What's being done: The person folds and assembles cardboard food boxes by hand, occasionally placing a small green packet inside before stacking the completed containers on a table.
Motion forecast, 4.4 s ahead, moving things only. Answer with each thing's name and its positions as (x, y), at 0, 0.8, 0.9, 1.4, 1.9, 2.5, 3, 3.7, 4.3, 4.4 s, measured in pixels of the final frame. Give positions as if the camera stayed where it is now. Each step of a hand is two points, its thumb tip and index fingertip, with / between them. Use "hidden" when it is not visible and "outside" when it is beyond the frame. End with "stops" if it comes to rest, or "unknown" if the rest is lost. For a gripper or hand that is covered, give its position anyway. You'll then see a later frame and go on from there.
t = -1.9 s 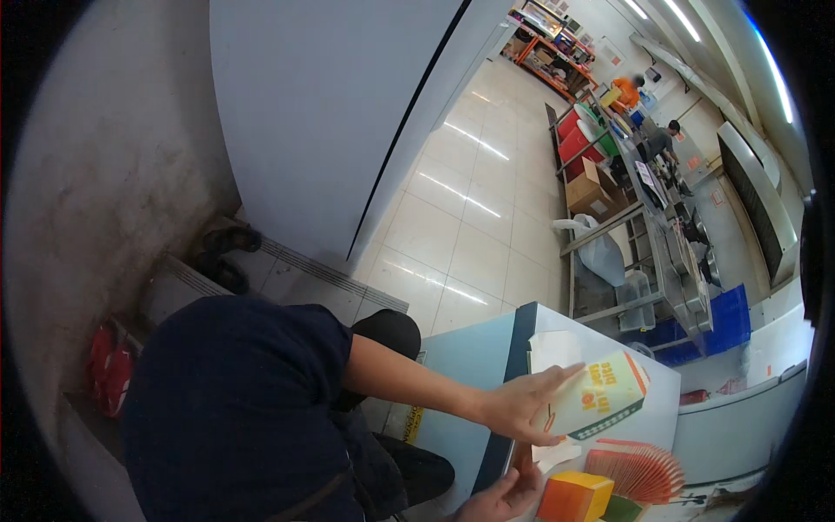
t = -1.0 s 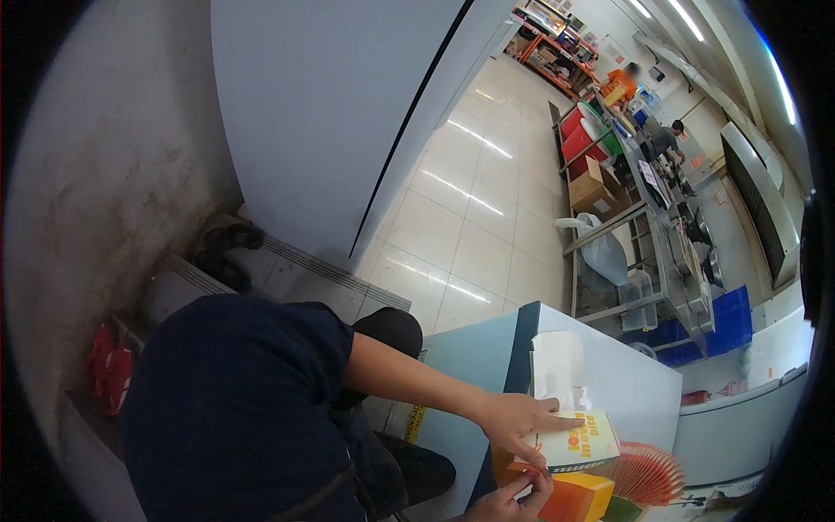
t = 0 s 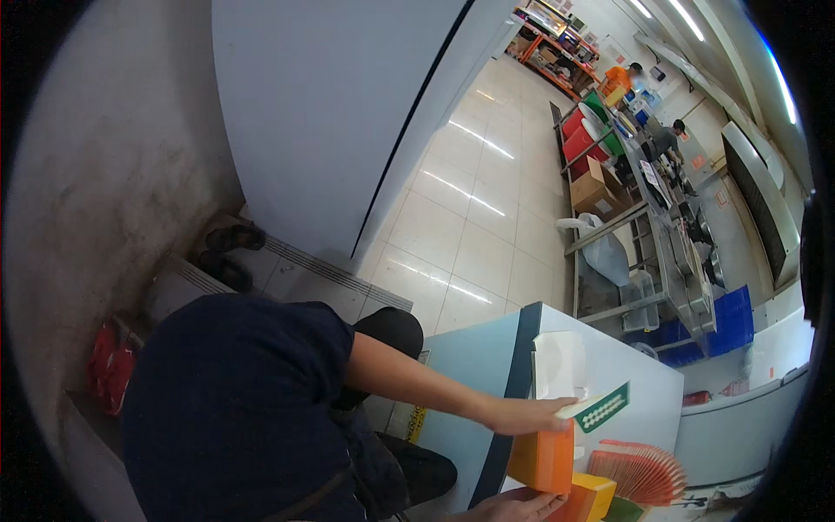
printed cardboard food box: (558, 441) (513, 414) (512, 420) (523, 417) (553, 388) (577, 457) (558, 454) outside outside outside
left hand: (560, 437)/(581, 395) (557, 442)/(551, 443) (559, 443)/(557, 444) (552, 450)/(555, 449) (565, 418)/(569, 417) (556, 449)/(594, 417) (537, 466)/(564, 446) (546, 473)/(577, 440) (586, 521)/(603, 499) outside/(602, 499)
right hand: (546, 488)/(555, 483) (545, 450)/(564, 442) (547, 455)/(565, 447) (555, 455)/(560, 452) (524, 433)/(551, 428) (570, 476)/(574, 467) (558, 483)/(580, 464) (608, 519)/outside outside outside

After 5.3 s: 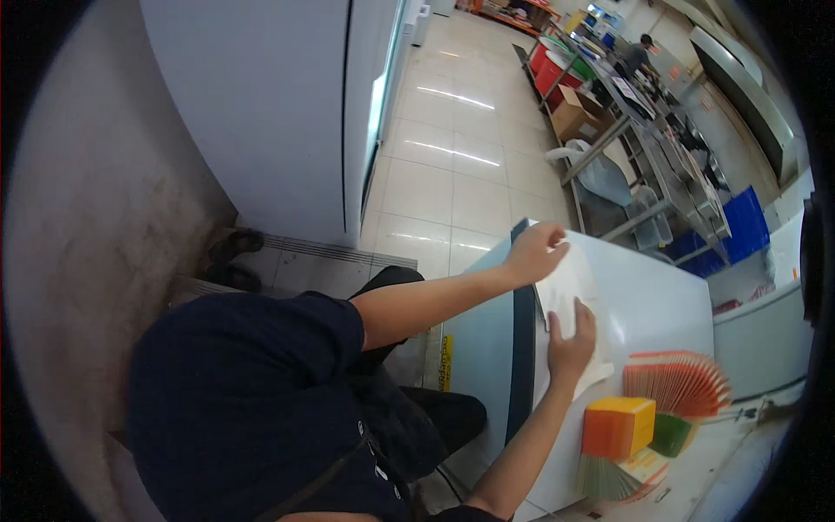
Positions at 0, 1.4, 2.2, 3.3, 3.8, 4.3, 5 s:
printed cardboard food box: (569, 307) (574, 307) (615, 285) (579, 360) (569, 349) (581, 335) (645, 319)
left hand: (569, 255)/(563, 246) (547, 312)/(549, 280) (527, 319)/(533, 291) (636, 364)/(621, 356) (623, 357)/(613, 350) (624, 382)/(608, 367) (616, 399)/(650, 382)
right hand: (557, 320)/(581, 307) (556, 291)/(555, 283) (617, 282)/(621, 281) (611, 378)/(635, 364) (604, 374)/(621, 368) (600, 378)/(622, 365) (601, 345)/(631, 333)

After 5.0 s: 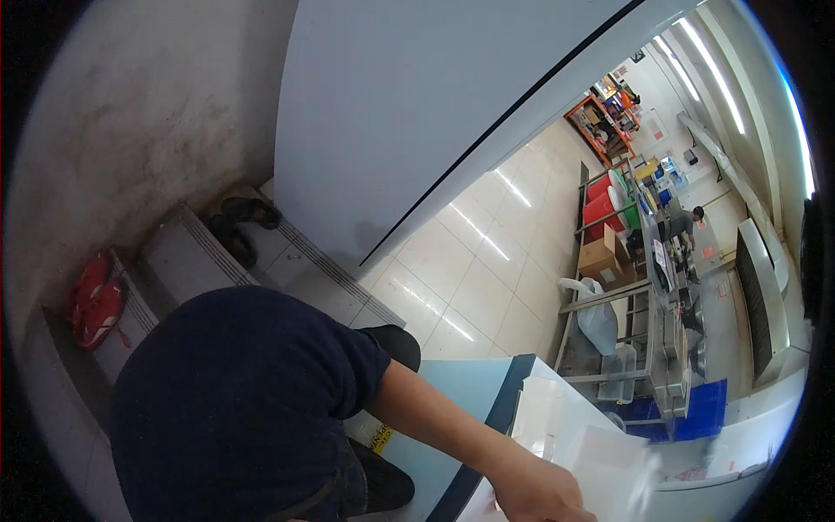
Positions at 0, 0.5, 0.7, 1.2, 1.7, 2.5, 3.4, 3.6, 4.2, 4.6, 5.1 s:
printed cardboard food box: (598, 476) (626, 417) (605, 418) (604, 429) (599, 440) (610, 430) (596, 438) (598, 441) (589, 439) (583, 443) (580, 487)
left hand: outside (621, 454)/(616, 442) (608, 467)/(594, 464) (567, 484)/(589, 469) (584, 484)/(596, 467) (593, 472)/(593, 466) (577, 493)/(591, 482) (588, 488)/(593, 480) (566, 491)/(580, 485) (573, 485)/(586, 478) (556, 495)/(569, 499)
right hand: (562, 490)/(588, 488) (577, 478)/(597, 476) (590, 482)/(602, 478) (591, 493)/(594, 491) (592, 495)/(592, 487) (589, 487)/(586, 491) (597, 498)/(589, 506) (597, 491)/(597, 498) (579, 497)/(582, 498) (577, 503)/(586, 500) (605, 511)/(606, 502)

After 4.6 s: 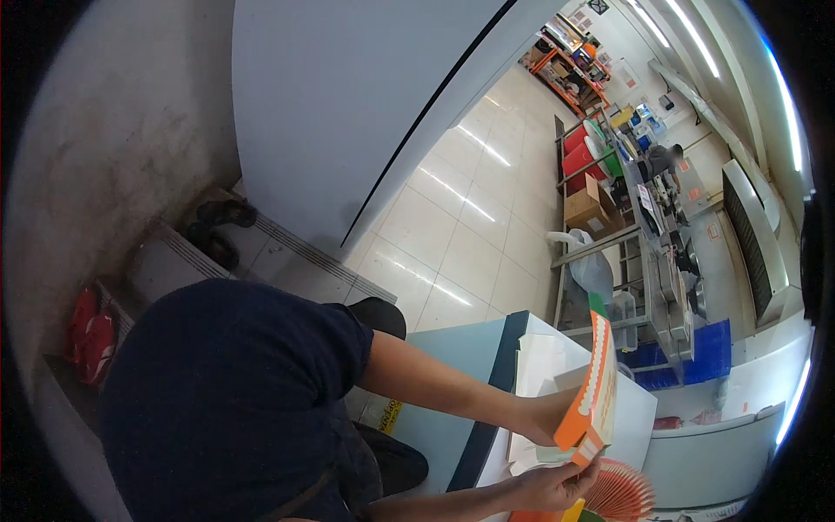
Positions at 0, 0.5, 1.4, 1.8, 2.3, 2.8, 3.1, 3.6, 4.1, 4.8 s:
printed cardboard food box: (590, 398) (592, 446) (493, 464) (515, 445) (495, 452) (538, 439) (549, 435) (535, 431) (528, 425) (527, 429)
left hand: (585, 444)/(598, 435) (569, 456)/(583, 459) (576, 451)/(574, 452) (585, 439)/(585, 440) (575, 454)/(572, 452) (600, 439)/(605, 419) (598, 452)/(602, 448) (591, 461)/(593, 455) (589, 462)/(589, 455) (591, 460)/(585, 454)
right hand: (592, 462)/(601, 458) (621, 470)/(622, 459) (562, 487)/(584, 473) (568, 476)/(564, 466) (577, 470)/(565, 466) (590, 480)/(592, 476) (595, 463)/(599, 466) (604, 464)/(603, 467) (592, 470)/(594, 467) (593, 467)/(591, 468)

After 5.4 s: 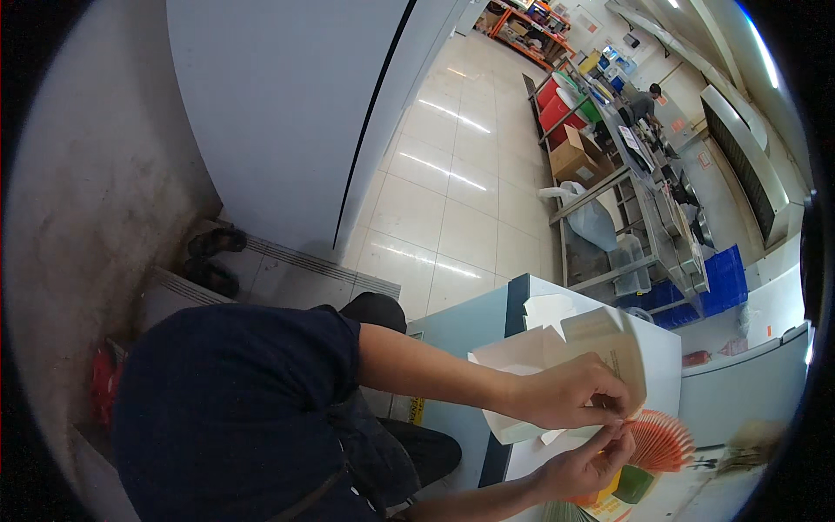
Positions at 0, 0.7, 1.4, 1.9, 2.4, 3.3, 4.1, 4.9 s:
printed cardboard food box: (558, 376) (581, 401) (590, 432) (571, 444) (581, 437) (589, 437) (598, 451) (587, 359)
left hand: (614, 423)/(615, 420) (598, 434)/(607, 426) (604, 433)/(615, 424) (591, 444)/(601, 437) (595, 444)/(602, 439) (608, 432)/(617, 424) (600, 441)/(611, 430) (621, 310)/(628, 310)
right hand: (616, 427)/(622, 424) (596, 440)/(602, 452) (595, 449)/(612, 450) (594, 454)/(598, 454) (590, 452)/(599, 454) (588, 452)/(604, 452) (535, 466)/(548, 478) outside

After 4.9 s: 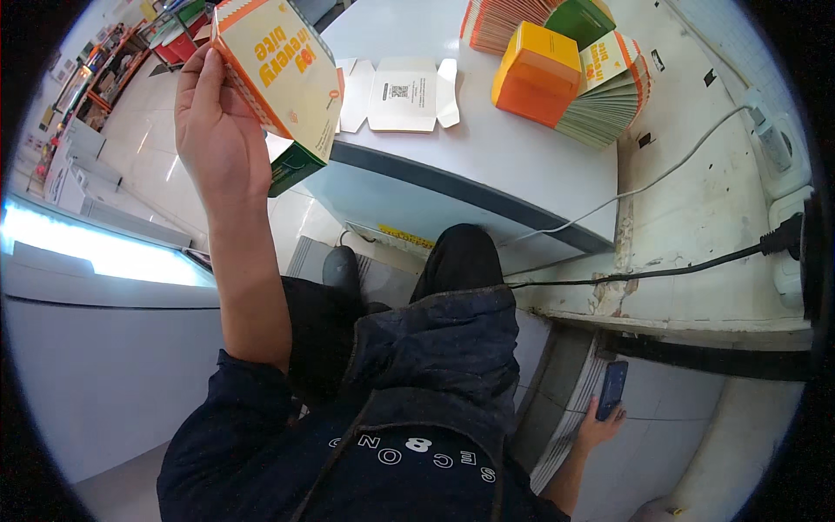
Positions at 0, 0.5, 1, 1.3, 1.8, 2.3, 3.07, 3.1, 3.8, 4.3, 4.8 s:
printed cardboard food box: (284, 85) (290, 77) (318, 99) (376, 120) (362, 126) (333, 156) (346, 134) (348, 135) (392, 156) (368, 140) (420, 82)
left hand: (202, 59)/(215, 42) (208, 56)/(221, 39) (216, 47)/(259, 36) (232, 84)/(263, 59) (291, 77)/(314, 56) (283, 106)/(285, 123) (286, 107)/(299, 103) (289, 107)/(301, 103) (367, 117)/(361, 111) (379, 116)/(368, 110) (459, 111)/(379, 16)
right hand: (595, 400)/(621, 406) (598, 402)/(616, 408) (511, 338)/(549, 315) (410, 195)/(429, 104) (376, 116)/(370, 77) (331, 143)/(324, 130) (344, 127)/(343, 110) (345, 126)/(346, 110) (404, 125)/(400, 107) (420, 119)/(417, 102) (460, 34)/(454, 10)

